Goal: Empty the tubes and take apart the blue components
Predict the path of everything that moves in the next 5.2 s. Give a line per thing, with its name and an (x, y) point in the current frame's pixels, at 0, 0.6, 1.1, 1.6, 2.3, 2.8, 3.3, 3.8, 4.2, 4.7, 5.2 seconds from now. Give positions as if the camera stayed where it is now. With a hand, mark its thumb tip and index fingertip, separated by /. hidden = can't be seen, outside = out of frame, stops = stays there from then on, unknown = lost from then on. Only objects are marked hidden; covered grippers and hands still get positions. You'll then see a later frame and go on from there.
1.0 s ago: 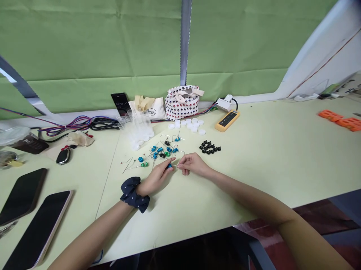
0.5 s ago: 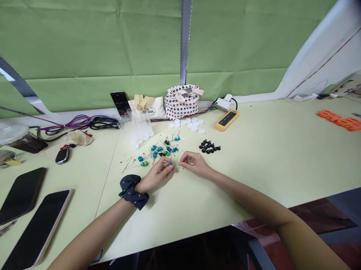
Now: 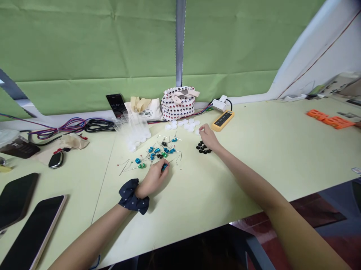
blue component: (165, 166) (153, 161) (159, 162) (163, 162) (167, 161) stops
white round cap: (188, 144) (175, 159) (172, 164) stops
left hand: (167, 168)/(169, 168) (159, 162)/(157, 162) (163, 164)/(161, 162) (166, 165)/(166, 161) (169, 165)/(169, 160) (167, 161)/(168, 157) stops

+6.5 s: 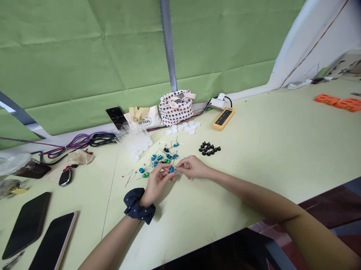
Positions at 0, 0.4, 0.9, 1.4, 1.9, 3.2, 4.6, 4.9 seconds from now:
blue component: (171, 170) (171, 169) (172, 171) (172, 169) (162, 165) hidden (111, 179) hidden
left hand: (174, 174)/(172, 167) (173, 174)/(172, 167) (174, 175)/(173, 168) (174, 174)/(172, 167) (165, 168)/(163, 164) (130, 175)/(130, 175) (114, 183)/(114, 178) (114, 183)/(113, 180)
right hand: (177, 170)/(177, 172) (177, 171)/(178, 173) (177, 171)/(182, 171) (178, 169)/(182, 170) (181, 169)/(179, 171) (184, 160)/(190, 163) (125, 177)/(124, 173) (122, 179)/(121, 175)

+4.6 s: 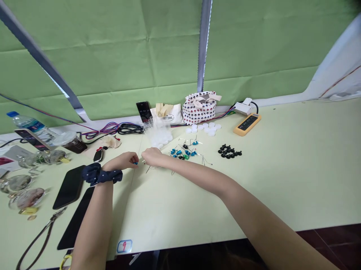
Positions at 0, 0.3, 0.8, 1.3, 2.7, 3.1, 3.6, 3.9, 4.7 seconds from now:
blue component: (135, 162) hidden hidden hidden (147, 160) stops
green component: (165, 165) (165, 165) (165, 165) (165, 165) hidden hidden (181, 158) (183, 159) (184, 160)
left hand: (137, 166)/(137, 163) (137, 166)/(135, 164) (151, 166)/(147, 164) (156, 163)/(151, 162) (155, 157)/(153, 156) (184, 159)/(186, 154) (182, 162)/(183, 155) (181, 161)/(185, 156) (184, 165)/(182, 160)
right hand: (146, 163)/(146, 160) (143, 164)/(142, 162) (178, 150)/(179, 149) (182, 157)/(180, 153) (166, 161)/(167, 162) (180, 155)/(181, 157) (189, 160)/(187, 163) (191, 159)/(186, 161) (190, 161)/(191, 166)

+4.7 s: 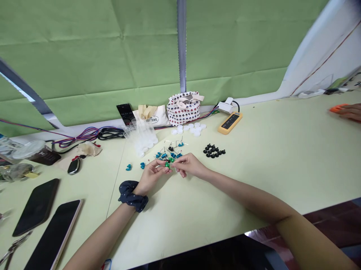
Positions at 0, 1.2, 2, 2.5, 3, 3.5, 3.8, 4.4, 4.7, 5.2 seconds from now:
green component: (168, 165) (170, 166) (170, 163) (163, 174) (175, 163) (185, 169) (182, 168) (184, 164) (186, 163) (171, 167)
left hand: (168, 170)/(166, 165) (168, 172)/(169, 170) (171, 172)/(168, 163) (167, 164)/(167, 161) (173, 166)/(174, 163) (182, 173)/(182, 165) (171, 185)/(171, 172) (165, 180)/(167, 175) (176, 177)/(176, 165) (174, 172)/(172, 167)
right hand: (173, 165)/(175, 170) (173, 169)/(174, 172) (176, 164)/(175, 166) (173, 173)/(170, 178) (176, 157)/(175, 161) (186, 156)/(186, 159) (187, 169)/(185, 169) (184, 162)/(186, 165) (186, 158)/(189, 163) (184, 163)/(183, 167)

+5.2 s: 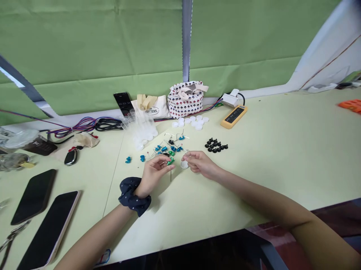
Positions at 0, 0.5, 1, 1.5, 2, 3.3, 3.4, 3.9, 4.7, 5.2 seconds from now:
green component: (170, 161) (171, 168) (173, 171) (173, 171) (175, 172) (180, 177) (181, 177) (156, 156) (128, 170) hidden
left hand: (173, 166)/(171, 162) (174, 172)/(172, 165) (175, 175)/(177, 170) (176, 175)/(177, 170) (178, 175)/(177, 174) (183, 182)/(184, 178) (183, 182)/(184, 178) (157, 160)/(161, 157) (139, 170)/(138, 167) (144, 167)/(144, 168)
right hand: (184, 157)/(184, 161) (180, 168)/(179, 171) (179, 169)/(182, 174) (182, 171)/(181, 174) (184, 171)/(181, 173) (186, 173)/(187, 177) (187, 174)/(187, 176) (187, 173)/(190, 173) (179, 187)/(183, 188) (183, 163)/(184, 157)

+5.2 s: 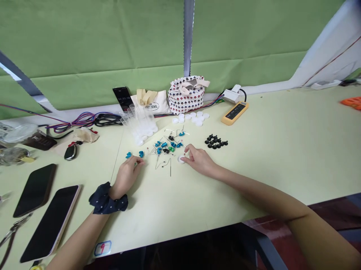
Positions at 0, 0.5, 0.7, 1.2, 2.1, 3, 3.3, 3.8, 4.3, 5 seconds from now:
white round cap: (182, 159) (181, 166) (181, 167) (178, 169) stops
green component: hidden hidden hidden (140, 152) hidden (133, 153) stops
left hand: (144, 163)/(144, 164) (180, 167)/(181, 168) (179, 168)/(178, 168) (146, 153)/(142, 151) (136, 153)/(136, 149) (134, 157)/(130, 151) (143, 156)/(143, 150) (141, 152)/(144, 150) (159, 158)/(157, 158) (164, 152)/(162, 155)
right hand: (183, 159)/(184, 154) (180, 171)/(179, 163) (178, 174)/(179, 165) (191, 151)/(189, 151) (177, 150)/(174, 148) (172, 151)/(172, 147) (173, 153)/(172, 148) (174, 151)/(176, 148) (170, 149)/(170, 146) (175, 147)/(175, 149)

